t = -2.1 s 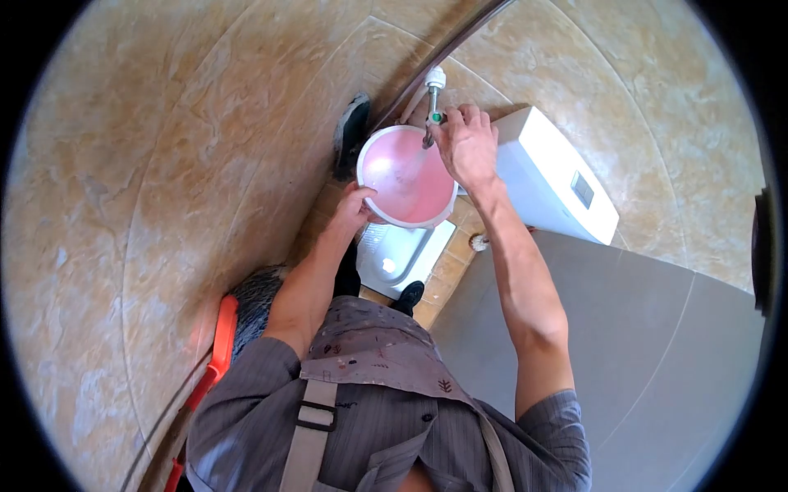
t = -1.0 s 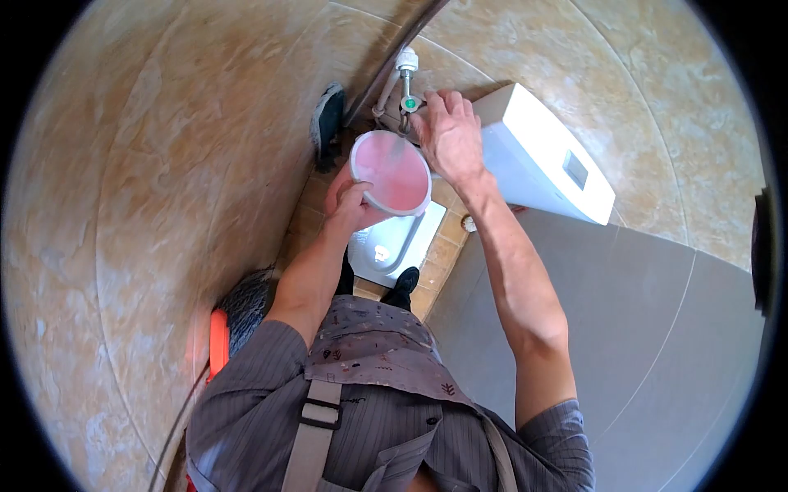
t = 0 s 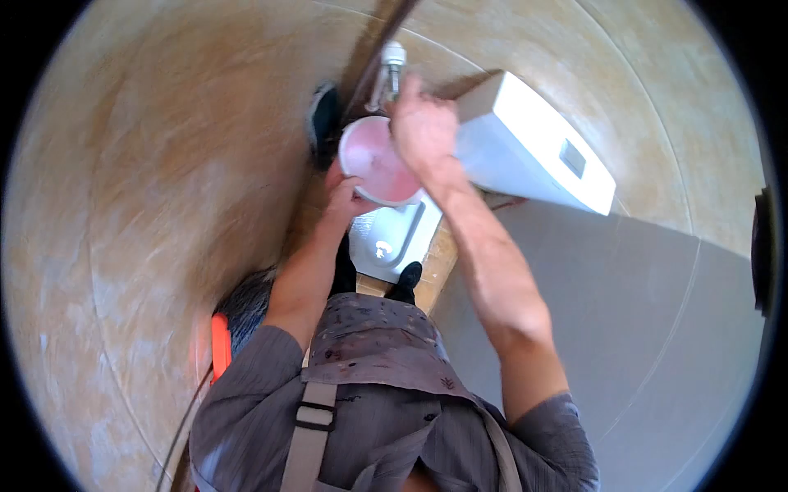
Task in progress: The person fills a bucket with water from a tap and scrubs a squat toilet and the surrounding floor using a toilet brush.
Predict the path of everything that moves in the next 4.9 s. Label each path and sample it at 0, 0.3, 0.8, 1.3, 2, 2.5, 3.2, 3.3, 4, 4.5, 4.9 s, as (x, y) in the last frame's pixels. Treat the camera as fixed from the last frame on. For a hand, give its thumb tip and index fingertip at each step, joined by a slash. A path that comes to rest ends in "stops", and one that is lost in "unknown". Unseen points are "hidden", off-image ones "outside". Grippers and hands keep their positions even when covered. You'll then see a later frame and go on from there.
pink plastic bucket: (377, 164) (365, 173) (379, 215) (370, 276) (345, 387) (333, 407) (340, 431) (339, 434) (316, 454) (291, 469) (297, 462)
toilet brush with red-brown handle: (502, 205) (502, 205) (502, 205) (495, 217) (408, 314) (397, 362) (381, 423) (379, 427) (347, 445) (316, 466) (325, 463)
left hand: (368, 178)/(363, 158) (364, 193)/(362, 176) (360, 245)/(351, 237) (366, 309)/(356, 302) (342, 395)/(336, 392) (326, 413)/(322, 407) (312, 441)/(312, 433) (313, 442)/(315, 434) (293, 463)/(297, 457) (272, 478)/(274, 469) (277, 476)/(278, 468)
right hand: (392, 106)/(412, 91) (408, 137)/(428, 113) (514, 222)/(514, 212) (508, 218)/(507, 212) (414, 314)/(414, 314) (367, 361)/(369, 352) (368, 431)/(372, 425) (367, 434)/(371, 428) (338, 453)/(341, 447) (313, 469)/(316, 463) (322, 456)/(323, 450)

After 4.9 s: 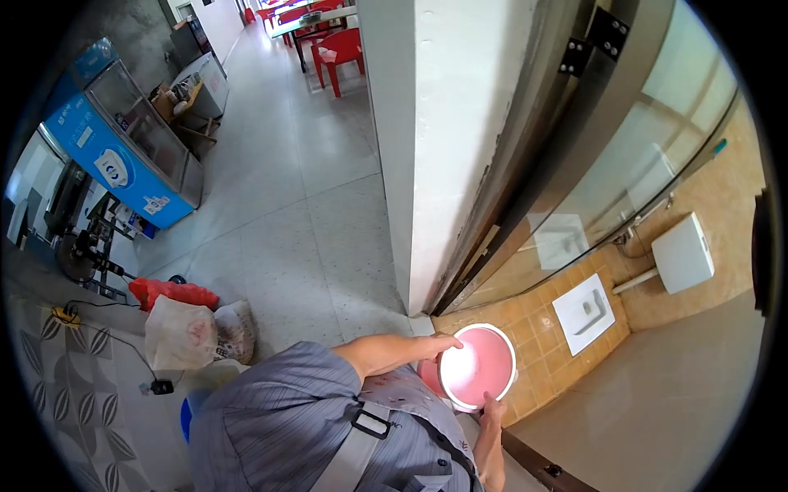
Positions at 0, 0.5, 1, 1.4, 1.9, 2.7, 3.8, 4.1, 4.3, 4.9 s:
pink plastic bucket: (474, 367) (490, 379) (497, 382) (498, 383) (503, 385) (513, 377) (575, 351) (590, 331) (589, 328) (587, 318)
toilet brush with red-brown handle: (527, 377) (532, 386) (537, 390) (536, 393) hidden hidden (598, 379) (626, 368) (627, 354) (608, 349)
left hand: (463, 346)/(461, 347) (480, 365)/(475, 363) (488, 368)/(484, 367) (490, 369)/(486, 368) (491, 374)/(488, 371) (504, 365)/(505, 359) (567, 338)/(568, 335) (584, 321)/(583, 318) (584, 316)/(581, 313) (585, 306)/(580, 308)
right hand: (488, 392)/(492, 389) (503, 402)/(509, 396) (510, 406)/(515, 401) (507, 406)/(513, 401) (511, 407)/(516, 403) (522, 399)/(523, 398) (593, 395)/(593, 397) (601, 381)/(598, 382) (612, 366)/(609, 368) (605, 367)/(606, 366)

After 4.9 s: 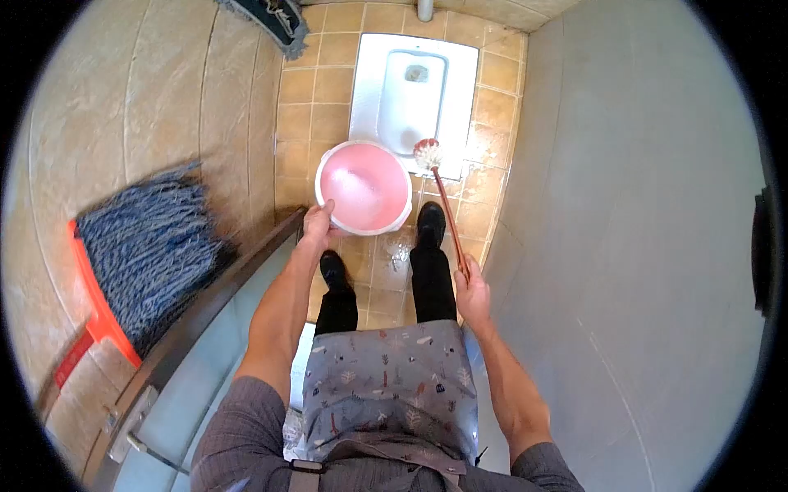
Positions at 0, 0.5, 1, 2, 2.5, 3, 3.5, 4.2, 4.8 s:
pink plastic bucket: (363, 189) (388, 156) (384, 159) (372, 160) (371, 160) (370, 160) (340, 141) (328, 116) (327, 115)
toilet brush with red-brown handle: (447, 212) (451, 190) (456, 182) (436, 121) (424, 163) (428, 171) (428, 131) (435, 99) (434, 117)
left hand: (330, 197)/(333, 199) (374, 145)/(372, 149) (372, 150)/(367, 151) (358, 163)/(358, 165) (364, 158)/(361, 163) (352, 171)/(351, 171) (309, 169)/(310, 165) (297, 142)/(299, 137) (296, 141)/(297, 136)
right hand: (461, 271)/(467, 256) (466, 251)/(473, 231) (474, 242)/(479, 222) (450, 161)/(452, 148) (449, 202)/(447, 188) (448, 212)/(448, 201) (451, 167)/(451, 155) (431, 123)/(428, 123) (435, 146)/(437, 143)

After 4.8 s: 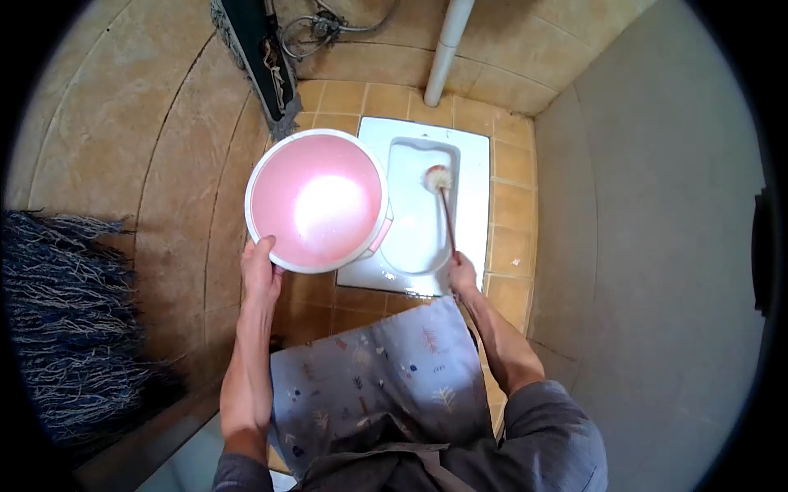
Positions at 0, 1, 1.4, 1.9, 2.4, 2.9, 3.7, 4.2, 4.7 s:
pink plastic bucket: (318, 200) (313, 202) (313, 202) (312, 202) (311, 202) (312, 200) (311, 201) (308, 202) (333, 214)
toilet brush with red-brown handle: (447, 218) (412, 264) (414, 189) (436, 192) (432, 187) (410, 184) (428, 242) (457, 209) (368, 257)
left hand: (270, 235)/(272, 229) (266, 233)/(268, 229) (268, 238)/(271, 232) (266, 236)/(269, 231) (264, 233)/(265, 228) (267, 233)/(268, 228) (264, 229)/(267, 223) (259, 222)/(259, 223) (287, 225)/(286, 232)
right hand: (451, 256)/(451, 253) (433, 313)/(436, 294) (426, 228)/(429, 215) (436, 219)/(431, 218) (427, 214)/(422, 213) (413, 214)/(409, 212) (442, 285)/(439, 279) (506, 296)/(508, 272) (405, 267)/(391, 258)

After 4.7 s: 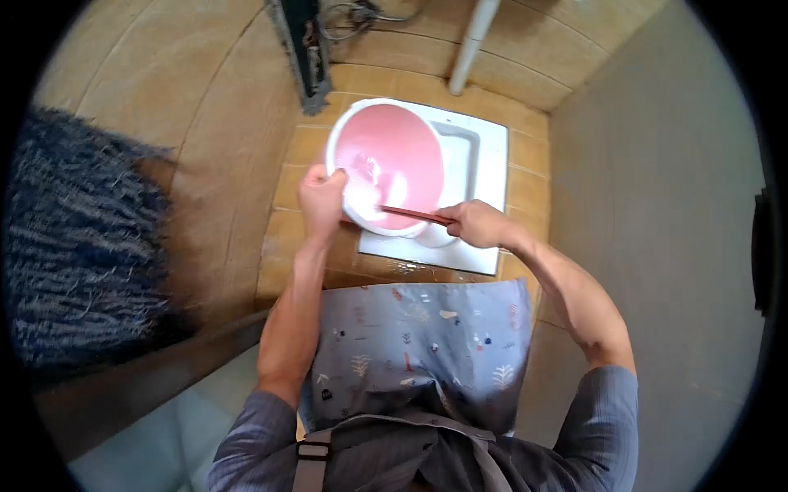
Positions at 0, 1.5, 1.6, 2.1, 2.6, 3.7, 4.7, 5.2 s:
pink plastic bucket: (384, 169) (380, 160) (380, 159) (378, 161) (371, 161) (363, 161) (328, 172) (338, 168)
toilet brush with red-brown handle: (412, 214) (501, 191) (504, 176) (474, 153) (534, 139) (560, 157) (500, 153) (523, 165)
left hand: (338, 175)/(336, 181) (323, 174)/(318, 186) (323, 172)/(320, 182) (321, 176)/(322, 182) (317, 179)/(319, 177) (308, 180)/(312, 174) (275, 196)/(274, 207) (283, 192)/(280, 206)
right hand: (448, 225)/(434, 217) (519, 228)/(518, 220) (523, 222)/(522, 211) (490, 196)/(489, 186) (538, 173)/(539, 171) (547, 185)/(551, 179) (498, 197)/(499, 183) (531, 208)/(533, 191)

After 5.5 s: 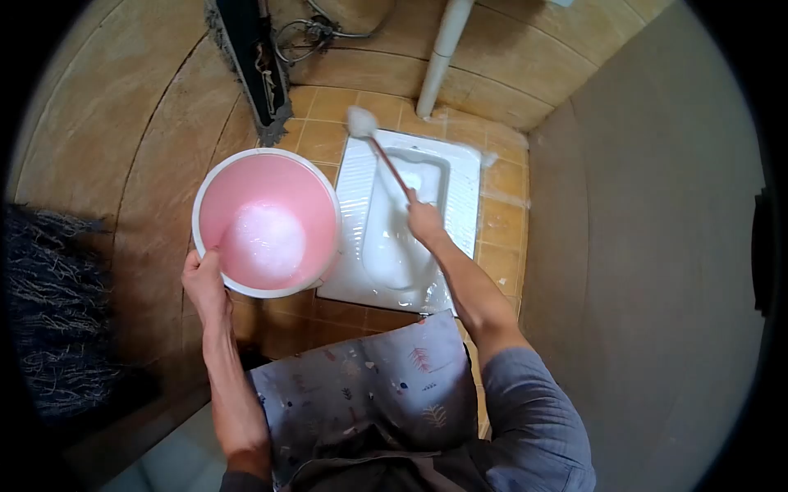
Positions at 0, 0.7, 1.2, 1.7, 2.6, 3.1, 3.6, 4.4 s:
pink plastic bucket: (267, 223) (282, 225) (284, 229) (279, 227) (283, 230) (287, 231) (276, 227) (278, 228)
toilet brush with red-brown handle: (388, 161) (487, 261) (491, 339) (495, 155) (502, 360) (481, 348) (479, 318) (470, 287)
left hand: (216, 247)/(215, 262) (229, 246)/(226, 262) (229, 249)/(224, 268) (222, 254)/(223, 264) (222, 247)/(227, 246) (231, 252)/(231, 264) (223, 251)/(221, 265) (226, 248)/(222, 266)
right hand: (413, 205)/(412, 189) (488, 311)/(493, 299) (491, 390)/(499, 377) (477, 198)/(487, 186) (490, 418)/(505, 401) (479, 410)/(492, 389) (485, 381)/(492, 360) (484, 352)/(490, 330)

